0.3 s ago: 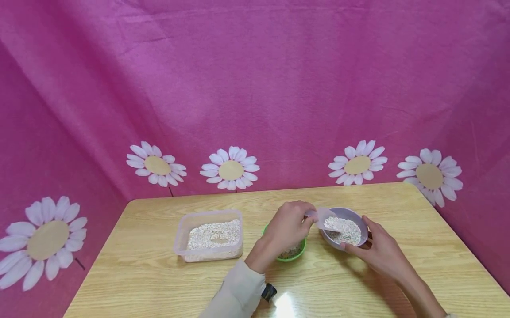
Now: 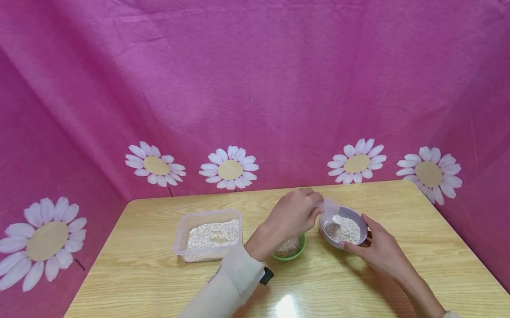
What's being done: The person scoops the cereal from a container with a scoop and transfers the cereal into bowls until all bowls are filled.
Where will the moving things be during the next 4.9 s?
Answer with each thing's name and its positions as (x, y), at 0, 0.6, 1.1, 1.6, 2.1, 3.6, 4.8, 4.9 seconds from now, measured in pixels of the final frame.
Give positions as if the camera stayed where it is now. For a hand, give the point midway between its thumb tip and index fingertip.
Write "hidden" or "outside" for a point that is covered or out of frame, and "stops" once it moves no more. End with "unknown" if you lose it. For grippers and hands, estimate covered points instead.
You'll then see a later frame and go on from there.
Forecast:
translucent plastic scoop: (328, 213) (316, 207) (268, 203) (215, 211) (190, 219) (210, 228) (203, 222) (199, 219)
left hand: (321, 205) (308, 203) (261, 202) (211, 209) (186, 218) (203, 225) (197, 219) (193, 218)
right hand: (351, 226) (350, 226) (346, 219) (302, 214) (263, 222) (238, 227) (243, 221) (246, 219)

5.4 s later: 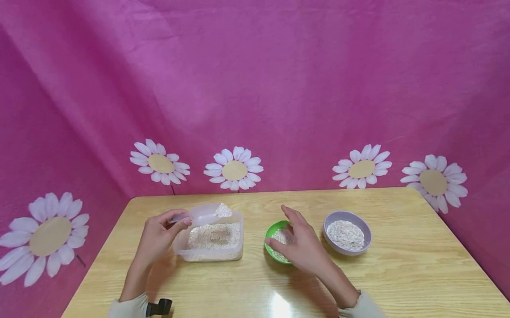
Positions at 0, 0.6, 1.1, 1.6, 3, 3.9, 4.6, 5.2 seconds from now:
translucent plastic scoop: (204, 215) (248, 206) (288, 205) (320, 216) (320, 208) (253, 211) (204, 225) (190, 238)
left hand: (198, 216) (239, 206) (279, 204) (312, 212) (312, 205) (245, 209) (198, 225) (184, 235)
right hand: (276, 219) (317, 216) (348, 220) (355, 231) (355, 230) (292, 221) (249, 230) (238, 232)

